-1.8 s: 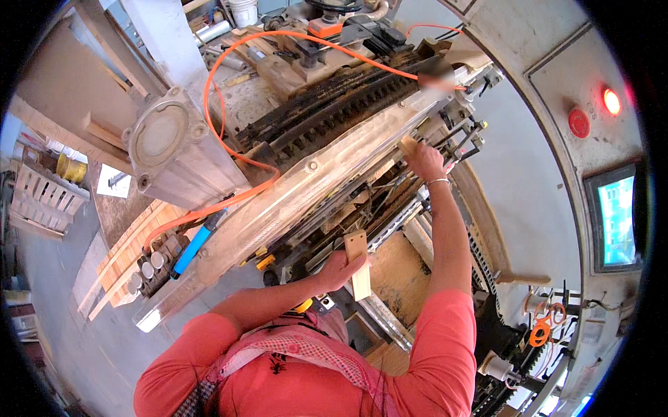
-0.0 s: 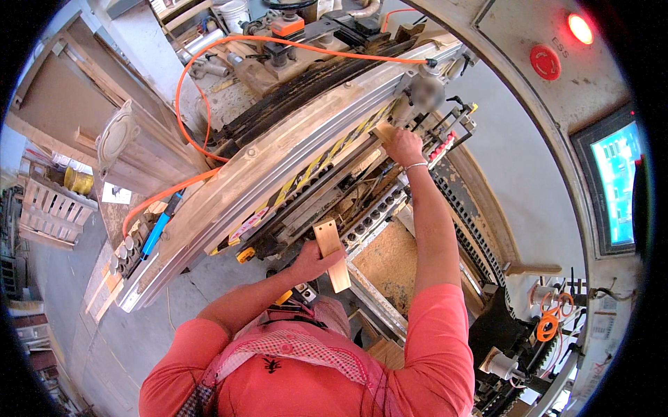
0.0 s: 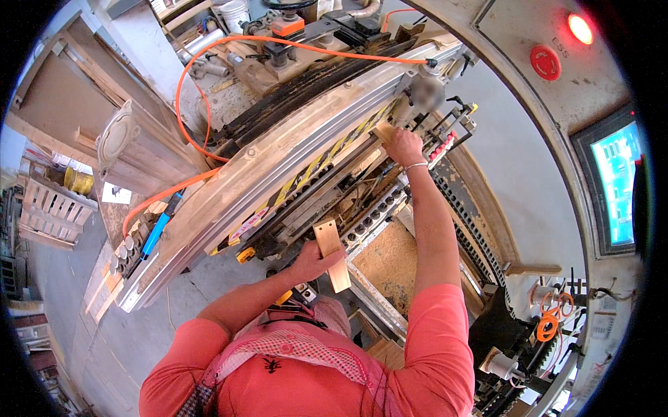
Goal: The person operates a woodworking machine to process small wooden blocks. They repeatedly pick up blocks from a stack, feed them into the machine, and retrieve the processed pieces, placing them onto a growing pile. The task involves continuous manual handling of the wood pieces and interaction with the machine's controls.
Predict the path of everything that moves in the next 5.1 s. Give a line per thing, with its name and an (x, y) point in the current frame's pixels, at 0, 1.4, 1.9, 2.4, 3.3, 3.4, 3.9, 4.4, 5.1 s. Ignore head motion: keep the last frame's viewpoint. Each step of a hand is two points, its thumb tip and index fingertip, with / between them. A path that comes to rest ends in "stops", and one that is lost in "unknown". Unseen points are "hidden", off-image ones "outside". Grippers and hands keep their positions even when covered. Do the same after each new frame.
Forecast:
small wooden block: (333, 255) (332, 257) (331, 257) (327, 257) (188, 197) (188, 197) (192, 196) (195, 193) hidden
small wooden block: (390, 138) (386, 138) (388, 139) (385, 142) (391, 162) stops
left hand: (341, 253)/(341, 254) (340, 255)/(341, 254) (340, 254)/(342, 252) (330, 254)/(335, 246) (181, 197)/(184, 193) (181, 196)/(185, 192) (184, 195)/(187, 190) (185, 196)/(188, 199) (215, 266)/(218, 257)
right hand: (391, 143)/(397, 140) (382, 147)/(389, 145) (383, 147)/(386, 144) (381, 143)/(393, 143) (408, 258)/(417, 254) (406, 263)/(415, 259) (399, 303)/(405, 297) (382, 324)/(389, 320) (396, 395)/(401, 398)

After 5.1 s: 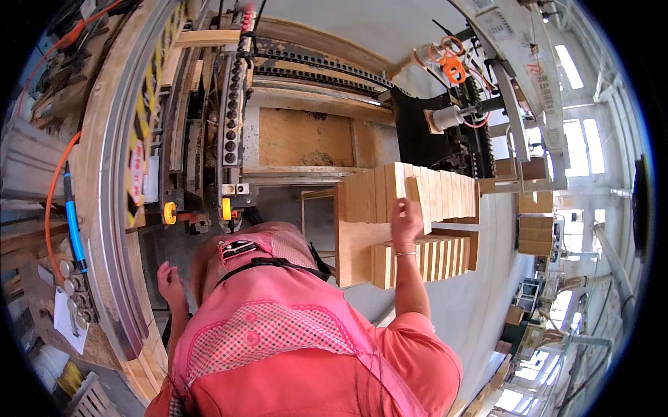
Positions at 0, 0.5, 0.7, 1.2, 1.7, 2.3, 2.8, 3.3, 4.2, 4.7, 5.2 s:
small wooden block: (208, 39) (208, 39) (208, 39) (208, 39) (208, 25) (213, 118) (216, 125) stops
small wooden block: (398, 192) (427, 194) (399, 135) (208, 42) (206, 44) (211, 43) (203, 46) stops
left hand: (172, 270)/(167, 261) (180, 247)/(175, 236) (185, 234)/(180, 223) (225, 173)/(223, 164) (220, 138)/(216, 130) (219, 131)/(219, 124) (223, 136)/(226, 133) stops
right hand: (396, 202)/(402, 200) (419, 200)/(429, 200) (396, 148)/(404, 140) (219, 44)/(222, 32) (226, 45)/(230, 35) (228, 51)/(231, 42) (210, 56)/(218, 46) (200, 53)/(213, 44) (199, 52)/(208, 44) stops

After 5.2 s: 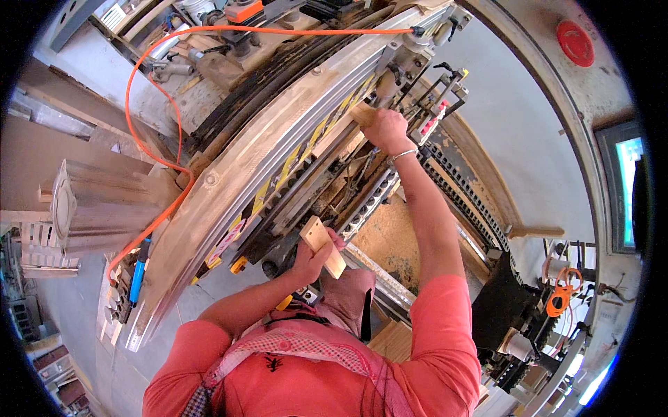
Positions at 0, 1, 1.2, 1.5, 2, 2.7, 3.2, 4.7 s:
small wooden block: (323, 247) (321, 248) (322, 249) (339, 259) (335, 258) stops
left hand: (330, 244)/(333, 238) (327, 247)/(333, 241) (330, 246)/(336, 241) (349, 260)/(351, 258) (348, 256)/(351, 254) stops

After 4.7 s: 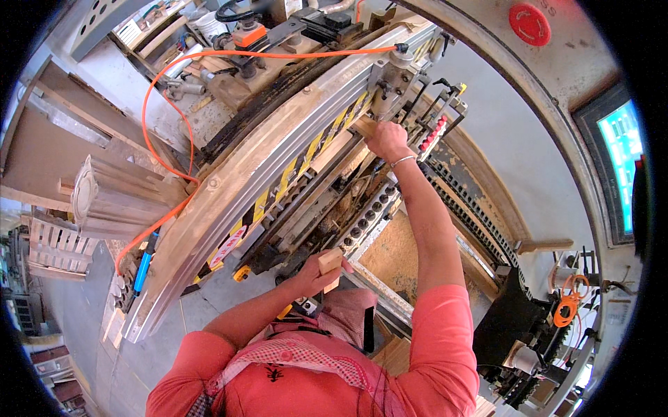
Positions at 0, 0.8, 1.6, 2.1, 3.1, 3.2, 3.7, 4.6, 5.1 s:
small wooden block: (330, 269) (329, 271) (179, 248) (188, 215) hidden hidden hidden hidden hidden
small wooden block: (372, 130) (369, 133) (382, 158) (382, 158) (382, 158) (382, 158) (382, 158) (382, 158) (378, 128)
small wooden block: hidden hidden hidden hidden (424, 408) (424, 408) (431, 398) (393, 154) (373, 134)
left hand: (341, 270)/(347, 268) (339, 277)/(344, 271) (173, 251)/(172, 244) (182, 217)/(183, 211) (168, 202)/(172, 201) (170, 214)/(173, 212) (222, 295)/(221, 282) (300, 294)/(307, 285) (317, 276)/(324, 266)
right hand: (369, 140)/(380, 136) (371, 132)/(382, 133) (387, 212)/(399, 198) (408, 331)/(415, 332) (370, 394)/(375, 393) (386, 407)/(390, 406) (426, 394)/(433, 400) (398, 173)/(409, 164) (382, 148)/(392, 137)

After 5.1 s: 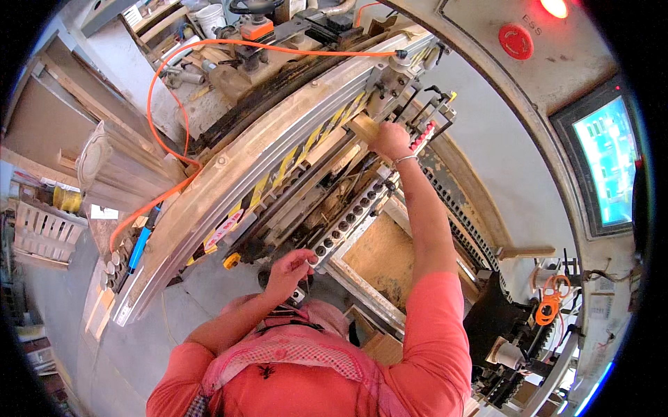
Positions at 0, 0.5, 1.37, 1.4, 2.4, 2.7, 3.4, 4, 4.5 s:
small wooden block: (369, 128) (329, 218) (324, 261) (324, 261) (323, 257) (324, 257) (324, 256) (327, 257) (317, 269)
small wooden block: (364, 133) (347, 218) (371, 136) (371, 136) (367, 134) stops
left hand: (306, 266)/(312, 256) (344, 231)/(343, 212) (328, 263)/(330, 256) (328, 264)/(330, 257) (325, 259)/(329, 251) (324, 261)/(329, 251) (327, 259)/(330, 252) (330, 257)/(334, 252) (314, 263)/(320, 255)
right hand: (372, 148)/(382, 138) (355, 242)/(361, 223) (367, 150)/(383, 142) (368, 149)/(384, 143) (363, 144)/(377, 141) (361, 142)/(374, 140) (360, 137)/(369, 137) (360, 139)/(369, 136) (358, 137)/(374, 133)

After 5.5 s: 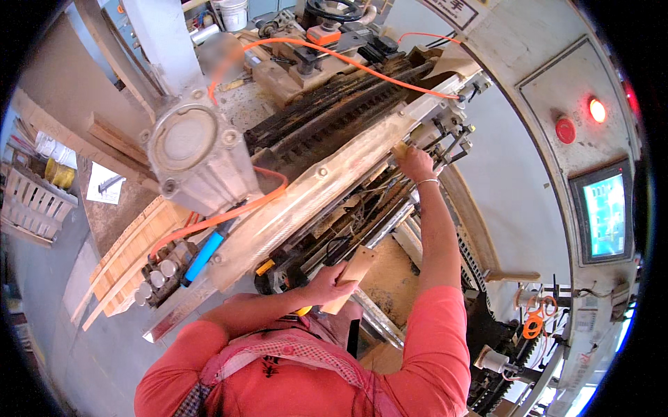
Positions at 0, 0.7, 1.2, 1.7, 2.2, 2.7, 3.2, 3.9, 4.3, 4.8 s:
small wooden block: (349, 279) (347, 276) (346, 277) (346, 276) (345, 276) (344, 277) (345, 278) (348, 275) (335, 281) (180, 283)
small wooden block: (405, 155) (400, 153) (399, 152) (397, 153) (394, 154) (392, 154) (391, 154) (394, 155) (396, 155) (409, 169)
left hand: (356, 285)/(354, 274) (354, 276)/(350, 274) (353, 280)/(351, 275) (353, 278)/(349, 272) (352, 277)/(349, 273) (350, 279)/(348, 275) (351, 280)/(349, 274) (356, 278)/(353, 273) (339, 288)/(339, 277) (184, 289)/(185, 283)
right hand: (396, 159)/(409, 156) (392, 161)/(404, 156) (391, 161)/(404, 155) (392, 161)/(402, 156) (394, 163)/(397, 160) (392, 163)/(395, 160) (392, 162)/(395, 160) (393, 159)/(395, 158) (390, 162)/(400, 155) (402, 175)/(414, 164)

